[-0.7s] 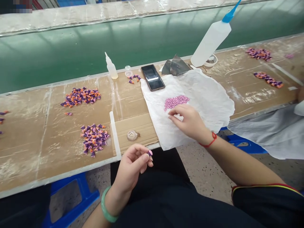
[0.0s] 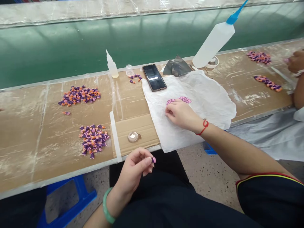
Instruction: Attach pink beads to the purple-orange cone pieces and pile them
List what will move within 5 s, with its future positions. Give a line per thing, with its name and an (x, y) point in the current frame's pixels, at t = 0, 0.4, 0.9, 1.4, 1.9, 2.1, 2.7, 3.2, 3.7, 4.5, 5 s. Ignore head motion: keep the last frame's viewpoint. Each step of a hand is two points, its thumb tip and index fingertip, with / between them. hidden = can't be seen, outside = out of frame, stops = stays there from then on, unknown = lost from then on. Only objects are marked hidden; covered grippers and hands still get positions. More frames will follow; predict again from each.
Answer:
purple-orange cone piece: (153, 160) (163, 150) (163, 154) (161, 154) (159, 153) (161, 159) (148, 158) (131, 153) (131, 152) (128, 157) (131, 157)
pink bead: hidden hidden (160, 135) (162, 139) (158, 146) (160, 150) (155, 150) (134, 133) (133, 133) (132, 154) (134, 155)
left hand: (154, 158)/(151, 162) (164, 146)/(159, 132) (162, 147)/(160, 135) (162, 147)/(161, 142) (159, 149)/(158, 155) (163, 153)/(159, 159) (149, 153)/(146, 154) (134, 155)/(131, 155) (134, 153)/(131, 153) (130, 161)/(125, 159) (133, 161)/(129, 161)
right hand: (168, 114)/(169, 117) (162, 126)/(166, 130) (162, 135)/(162, 140) (162, 140)/(161, 143) (159, 145)/(158, 148) (163, 147)/(164, 153) (158, 148)/(163, 154) (136, 135)/(141, 137) (135, 135)/(140, 138) (130, 156)/(137, 157) (136, 157)/(140, 160)

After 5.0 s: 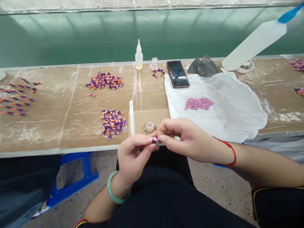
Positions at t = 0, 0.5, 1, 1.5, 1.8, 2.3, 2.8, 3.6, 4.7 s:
purple-orange cone piece: (154, 140) (155, 141) (155, 139) (127, 127) hidden hidden hidden hidden hidden
purple-orange cone piece: (92, 96) (92, 96) (92, 96) (92, 96) (92, 96) (92, 94) (91, 94) (148, 149) hidden
left hand: (155, 144)/(153, 143) (155, 144)/(154, 143) (155, 144)/(153, 143) (126, 129)/(127, 129) (93, 104)/(94, 105) (91, 97)/(93, 97) (91, 93)/(91, 94) (144, 146)/(143, 151) (175, 136)/(178, 143)
right hand: (159, 141)/(164, 144) (161, 140)/(163, 147) (162, 139)/(163, 147) (181, 120)/(172, 121) (183, 117)/(176, 119) (191, 115)/(185, 118) (215, 108)/(210, 110) (195, 111)/(194, 112) (186, 128)/(190, 133)

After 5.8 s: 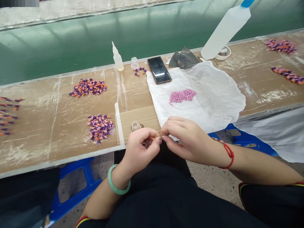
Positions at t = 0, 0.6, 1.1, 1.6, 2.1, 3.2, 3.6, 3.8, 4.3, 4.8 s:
purple-orange cone piece: hidden (157, 144) (144, 142) (131, 141) (125, 140) (120, 145) (124, 147) (123, 147) (124, 146) (121, 144)
pink bead: (161, 136) (158, 135) (159, 140) (149, 131) (134, 121) (130, 142) (133, 143) (131, 143) (131, 142) (129, 141)
left hand: (159, 137)/(159, 145) (161, 137)/(155, 144) (155, 140)/(156, 149) (136, 140)/(136, 143) (130, 140)/(129, 142) (128, 149)/(122, 144) (130, 150)/(124, 146) stops
right hand: (163, 135)/(166, 143) (165, 138)/(161, 143) (162, 141)/(166, 146) (153, 132)/(157, 135) (142, 122)/(143, 125) (134, 142)/(139, 145) (138, 144)/(140, 148) (136, 144)/(140, 149) (138, 141)/(141, 149) (143, 133)/(139, 134)

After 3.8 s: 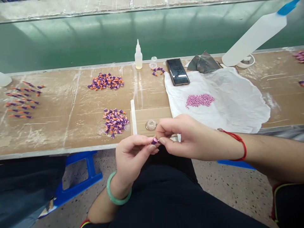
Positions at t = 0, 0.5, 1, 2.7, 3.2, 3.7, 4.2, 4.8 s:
purple-orange cone piece: hidden hidden hidden hidden (127, 102) (144, 141) (149, 146) (178, 145)
left hand: (156, 145)/(153, 141) (158, 145)/(155, 141) (160, 143)/(153, 139) (103, 88)/(102, 86) (130, 104)/(125, 105) (147, 141)/(144, 141) (149, 141)/(147, 146) (179, 137)/(177, 125)
right hand: (162, 141)/(166, 146) (163, 138)/(168, 146) (171, 131)/(166, 131) unknown

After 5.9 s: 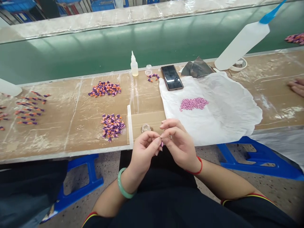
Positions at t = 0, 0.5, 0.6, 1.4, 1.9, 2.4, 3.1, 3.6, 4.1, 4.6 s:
purple-orange cone piece: (161, 144) (162, 144) (162, 144) (162, 144) (148, 142) (137, 141) (135, 139) (138, 141) stops
pink bead: (161, 137) (162, 136) (162, 136) (162, 140) (158, 139) (149, 127) (146, 127) (142, 139) stops
left hand: (163, 138)/(160, 142) (160, 138)/(162, 141) (160, 138)/(162, 141) (159, 142)/(160, 147) (155, 140)/(157, 146) (139, 140)/(138, 143) (139, 139)/(136, 140) (141, 144)/(137, 142) (142, 145)/(138, 143) (143, 143)/(139, 142)
right hand: (163, 136)/(162, 141) (162, 135)/(163, 138) (162, 135)/(163, 138) (165, 140)/(166, 145) (161, 140)/(163, 145) (152, 127)/(155, 129) (148, 127)/(152, 129) (141, 140)/(146, 143) (144, 141)/(146, 146) (144, 139)/(147, 145)

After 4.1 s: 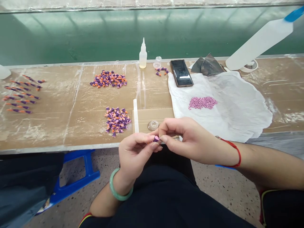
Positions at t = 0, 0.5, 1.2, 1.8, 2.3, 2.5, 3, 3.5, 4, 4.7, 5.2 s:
purple-orange cone piece: hidden hidden hidden (118, 85) (134, 116) (151, 136) (164, 146) (168, 143) (192, 139) hidden hidden
pink bead: hidden hidden hidden hidden hidden hidden hidden hidden (190, 122) (189, 127) (187, 129)
left hand: (160, 144)/(154, 141) (161, 141)/(154, 139) (113, 92)/(114, 93) (121, 89)/(120, 84) (136, 115)/(132, 118) (154, 133)/(146, 140) (168, 143)/(157, 150) (169, 140)/(166, 143) (196, 136)/(193, 123) (186, 129)/(191, 135) (185, 131)/(185, 139)
right hand: (160, 139)/(162, 144) (160, 137)/(163, 143) (190, 109)/(186, 113) (208, 106)/(202, 110) (204, 109)/(203, 111) (195, 109)/(194, 111) (196, 109)/(195, 113) (193, 111)/(196, 114) (192, 121)/(195, 124) (190, 126)/(189, 130) (189, 129)/(191, 134)

